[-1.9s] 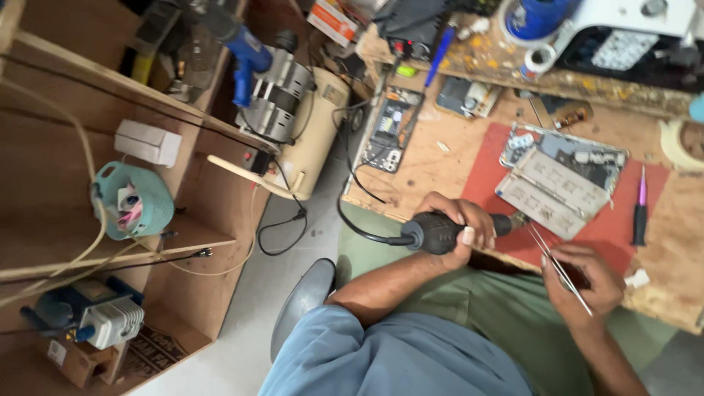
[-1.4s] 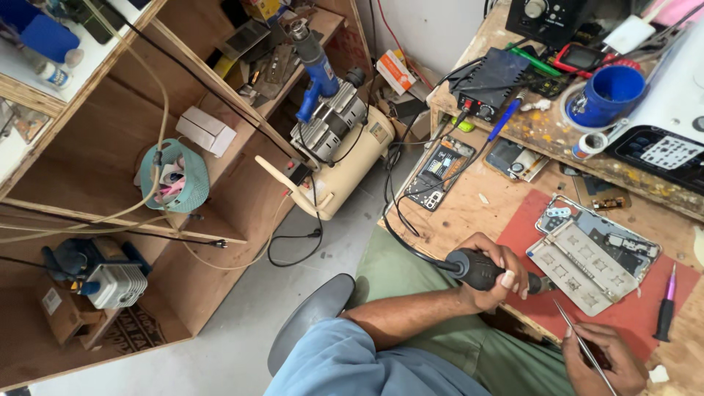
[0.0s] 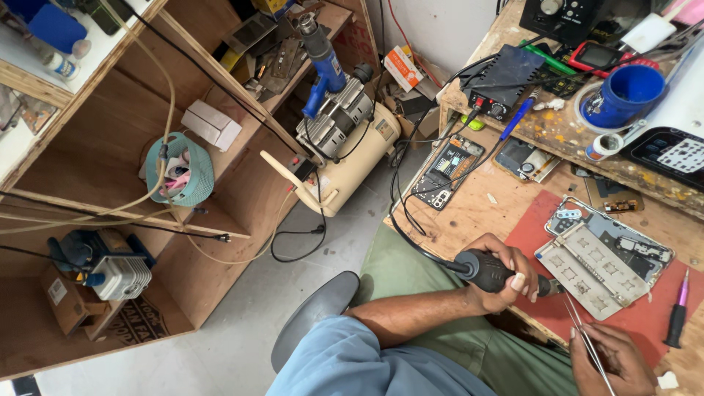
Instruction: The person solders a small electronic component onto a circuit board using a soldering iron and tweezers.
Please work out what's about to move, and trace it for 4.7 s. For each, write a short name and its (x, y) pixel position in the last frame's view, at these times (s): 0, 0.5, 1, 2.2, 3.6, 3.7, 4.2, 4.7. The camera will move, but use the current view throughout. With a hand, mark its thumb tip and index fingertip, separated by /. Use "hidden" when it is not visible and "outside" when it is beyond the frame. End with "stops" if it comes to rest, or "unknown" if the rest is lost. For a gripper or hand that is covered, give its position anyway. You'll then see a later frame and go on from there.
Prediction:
metal tweezers: (587, 343) (590, 343) (581, 331) (582, 334) (600, 336) (602, 334) (592, 336) (584, 337)
right hand: (576, 337)/(588, 334) (578, 324)/(589, 327) (569, 317)/(583, 318) (571, 317)/(582, 317) (592, 327)/(609, 329) (593, 328)/(609, 331) (584, 330)/(599, 332) (576, 327)/(589, 328)

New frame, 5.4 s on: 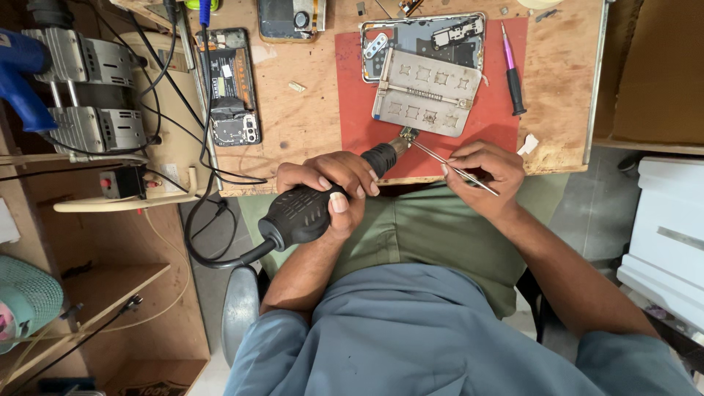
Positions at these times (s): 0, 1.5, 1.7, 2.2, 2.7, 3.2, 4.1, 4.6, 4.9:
metal tweezers: (455, 168) (459, 166) (461, 166) (459, 167) (471, 171) (465, 174) (458, 168) stops
right hand: (445, 165)/(454, 161) (450, 163)/(459, 159) (450, 163)/(459, 159) (451, 163)/(460, 159) (461, 163)/(472, 163) (454, 169)/(469, 168) (449, 165)/(455, 160) stops

